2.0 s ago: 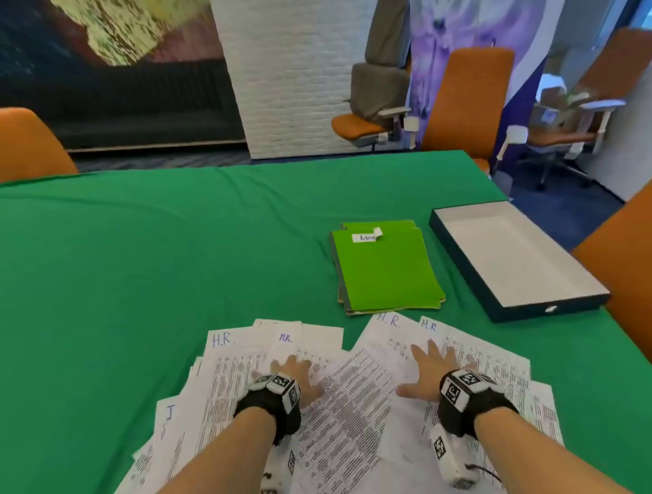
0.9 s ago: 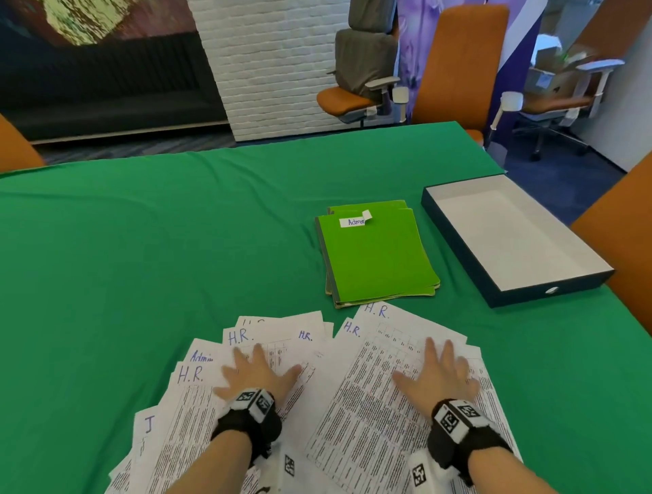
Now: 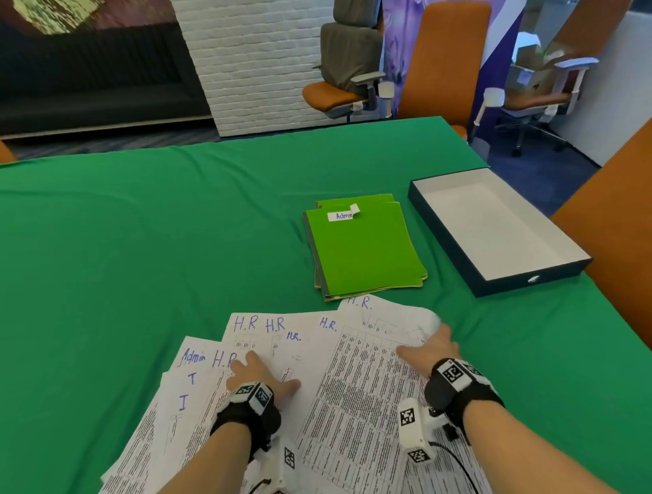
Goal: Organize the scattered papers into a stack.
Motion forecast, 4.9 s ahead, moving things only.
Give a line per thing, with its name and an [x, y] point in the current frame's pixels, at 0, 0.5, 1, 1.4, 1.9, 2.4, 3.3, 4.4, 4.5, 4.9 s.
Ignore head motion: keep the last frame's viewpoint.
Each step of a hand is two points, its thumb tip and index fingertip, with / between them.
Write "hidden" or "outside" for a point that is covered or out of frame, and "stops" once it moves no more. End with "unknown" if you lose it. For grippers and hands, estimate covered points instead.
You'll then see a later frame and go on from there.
pile of printed papers: [285, 407] [325, 463] stops
bunch of printed sheets marked H.R.: [362, 397] [359, 392] [364, 345] [368, 311] [386, 272] [373, 311] [343, 322] [329, 302] [315, 290] [296, 260]
left hand: [299, 381]/[251, 357] [305, 387]/[298, 376] [317, 334]/[301, 329] [324, 288]/[310, 264] [350, 269]/[336, 253] [329, 303]/[313, 291] [290, 315]/[278, 295] [285, 289]/[275, 276] [271, 278]/[258, 265] [248, 259]/[237, 249]
right hand: [398, 352]/[442, 329] [400, 372]/[402, 338] [395, 313]/[388, 283] [416, 265]/[425, 226] [424, 248]/[466, 207] [430, 293]/[451, 271] [419, 326]/[419, 297] [389, 296]/[393, 267] [402, 311]/[417, 277] [399, 331]/[404, 320]

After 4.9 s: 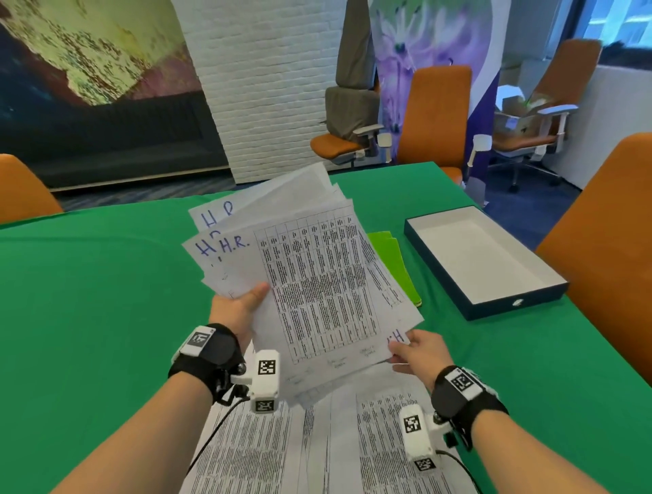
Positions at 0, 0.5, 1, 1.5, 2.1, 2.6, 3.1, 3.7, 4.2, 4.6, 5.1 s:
bunch of printed sheets marked H.R.: [304, 285] [304, 290] [314, 302] [317, 313] [309, 329] [275, 323] [310, 320] [320, 324] [325, 277] [344, 318] [341, 342]
single printed H.R. sheet: [379, 290] [378, 295] [386, 286] [380, 295] [374, 282] [397, 283] [336, 334] [330, 323] hidden hidden hidden
left hand: [267, 284]/[258, 277] [260, 295]/[251, 289] [274, 300]/[264, 295] [275, 313]/[270, 309] [271, 317]/[265, 316] [237, 308]/[226, 310] [289, 300]/[284, 288] [287, 308]/[278, 293] [289, 280]/[262, 262] [313, 314]/[266, 293] [319, 337]/[298, 317]
right hand: [392, 346]/[397, 337] [427, 308]/[424, 305] [447, 285]/[442, 287] [401, 325]/[407, 314] [429, 278]/[426, 280] [463, 251]/[456, 253] [327, 262]/[331, 257] [327, 255]/[346, 212] [363, 278]/[368, 264] [389, 315]/[401, 278] [383, 333]/[384, 306]

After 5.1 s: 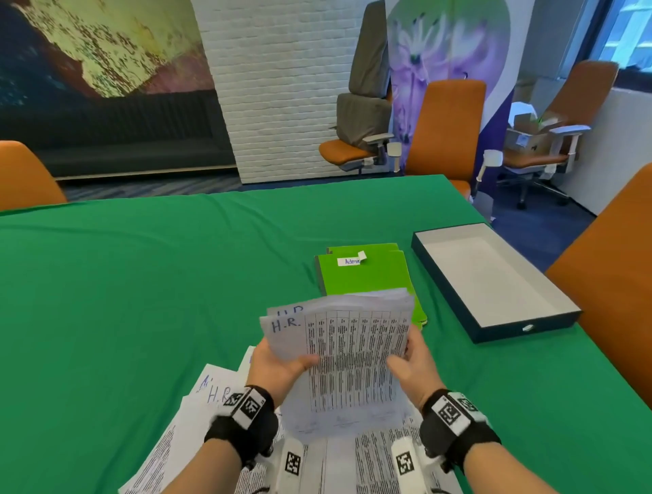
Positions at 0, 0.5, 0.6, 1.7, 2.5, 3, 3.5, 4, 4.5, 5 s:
pile of printed papers: [326, 458] [326, 458] [326, 458] [268, 479] [291, 451] [309, 423] [324, 391] [329, 376] [336, 310] [340, 337]
bunch of printed sheets marked H.R.: [344, 362] [333, 329] [336, 325] [299, 450] hidden hidden hidden hidden hidden hidden
left hand: [321, 355]/[300, 332] [296, 323]/[285, 310] [300, 322]/[288, 307] [252, 458]/[233, 455] [241, 432]/[195, 409] [251, 428]/[212, 397] [260, 390]/[263, 386] [289, 385]/[277, 370] [301, 310]/[271, 286] [307, 322]/[251, 280]
right hand: [389, 355]/[391, 325] [382, 359]/[385, 341] [382, 351]/[381, 333] [358, 437]/[386, 418] [360, 430]/[363, 411] [372, 415]/[376, 390] [379, 398]/[376, 375] [373, 372]/[374, 342] [375, 306]/[386, 278] [384, 326]/[387, 309]

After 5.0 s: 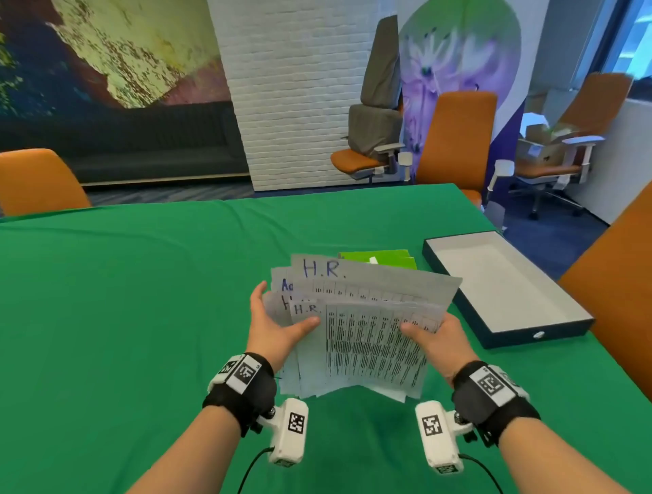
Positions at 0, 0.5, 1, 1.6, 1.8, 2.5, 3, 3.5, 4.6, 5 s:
pile of printed papers: [357, 328] [360, 331] [362, 342] [362, 351] [368, 351] [367, 348] [363, 356] [367, 354] [373, 377] [385, 362]
left hand: [322, 319]/[270, 279] [333, 323]/[308, 290] [328, 316]/[304, 267] [320, 313]/[315, 304] [322, 316]/[309, 306] [334, 324]/[312, 295] [324, 317]/[319, 301] [318, 312]/[324, 307] [328, 392]/[329, 373] [350, 358]/[355, 350]
right hand: [396, 325]/[399, 309] [388, 321]/[404, 287] [394, 303]/[395, 271] [401, 328]/[401, 311] [408, 337]/[413, 313] [406, 327]/[419, 288] [406, 330]/[405, 306] [400, 334]/[403, 321] [427, 402]/[419, 391] [408, 397]/[413, 375]

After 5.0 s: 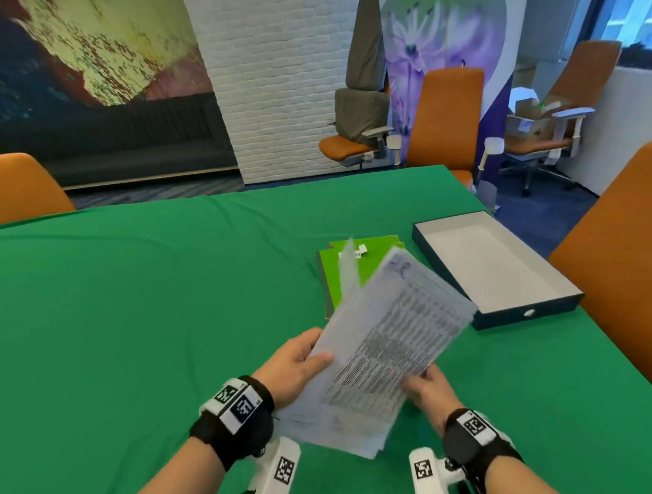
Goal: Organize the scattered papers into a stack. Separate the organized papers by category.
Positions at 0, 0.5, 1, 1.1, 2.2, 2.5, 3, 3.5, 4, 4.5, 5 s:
pile of printed papers: [372, 351] [329, 324] [353, 349] [355, 354] [365, 384] [366, 400] [363, 399] [365, 416] stops
bunch of printed sheets marked H.R.: hidden hidden hidden hidden hidden hidden hidden [368, 415] [322, 429] [328, 424] [339, 422]
left hand: [334, 350]/[339, 342] [278, 323]/[291, 309] [317, 355]/[293, 320] [323, 342]/[288, 303] [327, 379]/[321, 373] [320, 406]/[307, 380] [331, 414]/[313, 391] [333, 405]/[306, 375] [263, 403]/[272, 395] [279, 396]/[285, 390] [300, 388]/[295, 377]
right hand: [398, 384]/[403, 361] [365, 348]/[369, 331] [399, 357]/[411, 328] [406, 344]/[429, 303] [410, 374]/[406, 364] [409, 398]/[420, 376] [411, 404]/[423, 390] [409, 403]/[413, 401] [393, 407]/[419, 375] [414, 374]/[416, 372] [390, 389]/[385, 391]

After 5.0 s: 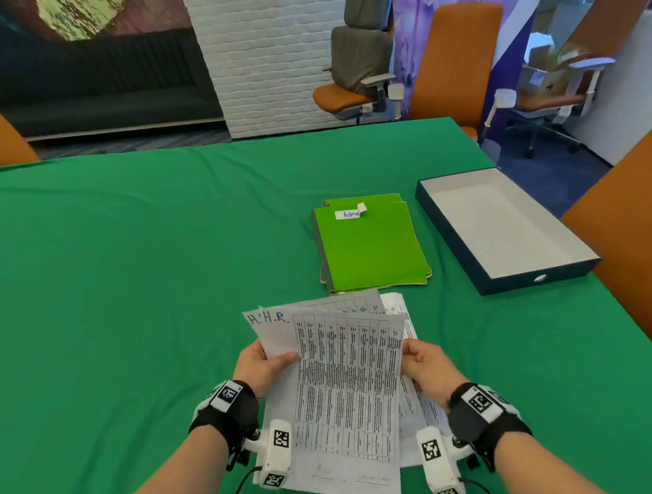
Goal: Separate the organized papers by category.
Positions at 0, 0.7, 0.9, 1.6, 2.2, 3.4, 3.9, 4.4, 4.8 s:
bunch of printed sheets marked H.R.: [336, 392] [300, 357] [320, 364] [291, 358] [302, 352] [337, 303] [318, 324] [263, 339] [291, 351]
left hand: [294, 357]/[289, 344] [250, 344]/[250, 340] [267, 344]/[271, 338] [242, 336]/[239, 327] [247, 336]/[249, 329] [310, 317]/[294, 303] [281, 321]/[275, 312] [231, 365]/[234, 350] [259, 362]/[257, 343]
right hand: [392, 358]/[386, 360] [423, 346]/[425, 344] [399, 347]/[402, 336] [401, 380]/[427, 347] [406, 326]/[404, 314] [382, 325]/[376, 302] [383, 324]/[385, 335] [405, 382]/[427, 357] [431, 347]/[428, 347]

